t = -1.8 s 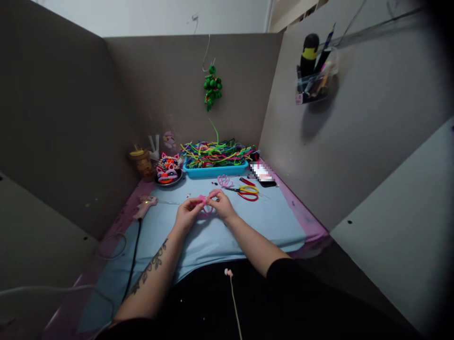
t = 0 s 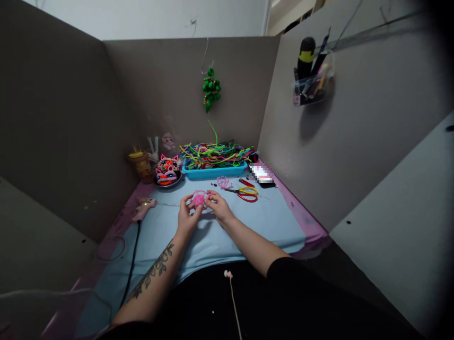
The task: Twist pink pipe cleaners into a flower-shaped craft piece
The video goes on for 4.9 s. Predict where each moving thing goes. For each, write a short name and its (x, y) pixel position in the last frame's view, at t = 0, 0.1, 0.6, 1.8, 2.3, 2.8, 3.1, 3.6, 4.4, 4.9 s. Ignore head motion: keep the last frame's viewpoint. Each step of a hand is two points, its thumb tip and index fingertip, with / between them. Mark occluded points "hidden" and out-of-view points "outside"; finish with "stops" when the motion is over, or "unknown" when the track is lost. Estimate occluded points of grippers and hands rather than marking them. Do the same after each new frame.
right hand: (203, 200)/(207, 203) (202, 201)/(206, 204) (205, 201)/(209, 196) (205, 201)/(204, 206) (207, 200)/(205, 200) (206, 203)/(204, 204) (207, 205)/(205, 204) (208, 203)/(204, 203) (205, 204)/(199, 203) (210, 197)/(210, 191)

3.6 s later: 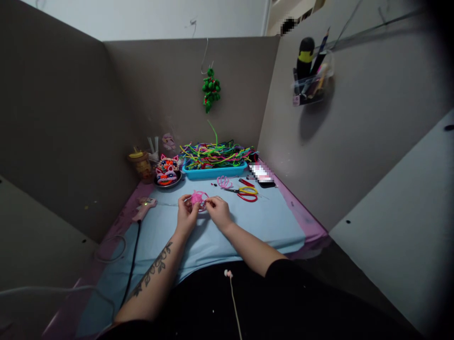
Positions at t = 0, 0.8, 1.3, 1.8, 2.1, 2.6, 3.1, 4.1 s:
right hand: (208, 203)/(204, 203) (205, 204)/(199, 203) (210, 197)/(210, 191) (204, 200)/(205, 200) (207, 197)/(208, 202) (209, 194)/(208, 199) (211, 192)/(209, 192) (203, 200)/(203, 200)

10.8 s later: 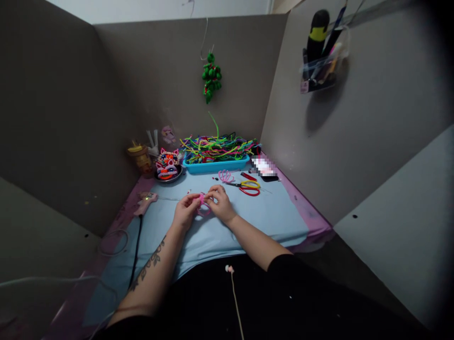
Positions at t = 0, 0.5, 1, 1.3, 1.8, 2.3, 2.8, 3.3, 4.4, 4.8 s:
right hand: (205, 199)/(205, 200) (203, 201)/(205, 199) (208, 194)/(213, 190) (210, 191)/(215, 189) (207, 196)/(210, 195) (206, 201)/(208, 201) (204, 201)/(208, 199) (206, 197)/(211, 194) (205, 196)/(211, 192) (203, 198)/(208, 195)

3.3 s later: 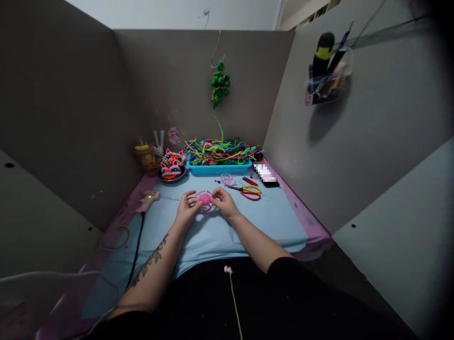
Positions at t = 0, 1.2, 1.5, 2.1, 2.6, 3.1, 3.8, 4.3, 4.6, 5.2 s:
left hand: (203, 200)/(195, 192) (208, 202)/(205, 193) (209, 202)/(205, 196) (197, 196)/(193, 193) (196, 196)/(192, 193) (194, 196)/(190, 192) (195, 197)/(191, 192) (205, 201)/(201, 197) (201, 200)/(197, 195) (201, 200)/(198, 196)
right hand: (209, 198)/(214, 196) (208, 197)/(213, 193) (206, 199)/(211, 196) (209, 196)/(211, 193) (205, 199)/(210, 194) (205, 198)/(210, 193) (206, 200)/(211, 192) (206, 200)/(207, 200) (206, 201)/(206, 199) (205, 202)/(204, 203)

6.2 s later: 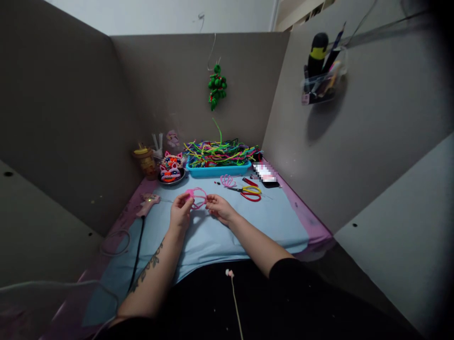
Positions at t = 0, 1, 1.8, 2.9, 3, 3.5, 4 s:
pink pipe cleaner flower piece: (196, 197) (199, 198) (210, 180) stops
left hand: (193, 199)/(188, 195) (196, 196)/(191, 193) (214, 183)/(214, 183) stops
right hand: (204, 204)/(207, 198) (209, 197)/(210, 199) (225, 162)/(226, 163) (213, 166)/(210, 165) (214, 165)/(209, 163) (211, 144)/(208, 142) (217, 163)/(211, 166)

